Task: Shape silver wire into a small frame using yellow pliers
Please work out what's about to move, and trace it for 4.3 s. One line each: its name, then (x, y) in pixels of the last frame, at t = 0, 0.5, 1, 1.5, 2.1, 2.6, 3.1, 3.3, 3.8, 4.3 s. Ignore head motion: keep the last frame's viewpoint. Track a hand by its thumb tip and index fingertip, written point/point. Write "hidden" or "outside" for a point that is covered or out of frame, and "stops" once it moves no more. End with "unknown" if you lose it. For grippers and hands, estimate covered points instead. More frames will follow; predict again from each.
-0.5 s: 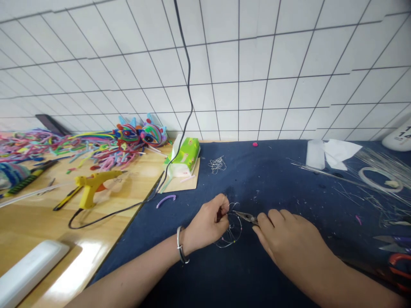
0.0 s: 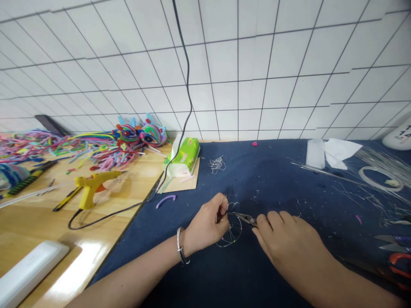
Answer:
yellow-handled pliers: (253, 222) (252, 223) (251, 224) (253, 223) (255, 220) (252, 219) (262, 220) (256, 210) (250, 214) (250, 215)
left hand: (221, 219)/(226, 214) (223, 219)/(226, 214) (223, 219)/(227, 214) (223, 219)/(227, 214) (223, 217)/(226, 216) (222, 216)/(226, 217) (220, 213)/(224, 214) (221, 214)/(225, 215) (227, 213)/(228, 215) (229, 216)/(229, 217)
right hand: (261, 226)/(265, 229) (262, 228)/(263, 228) (265, 229)/(263, 227) (266, 231)/(266, 231) (258, 223)/(264, 226) (256, 224)/(258, 224) (266, 224)/(263, 220) (262, 216)/(259, 206) (261, 218)/(253, 208) (262, 218)/(254, 208)

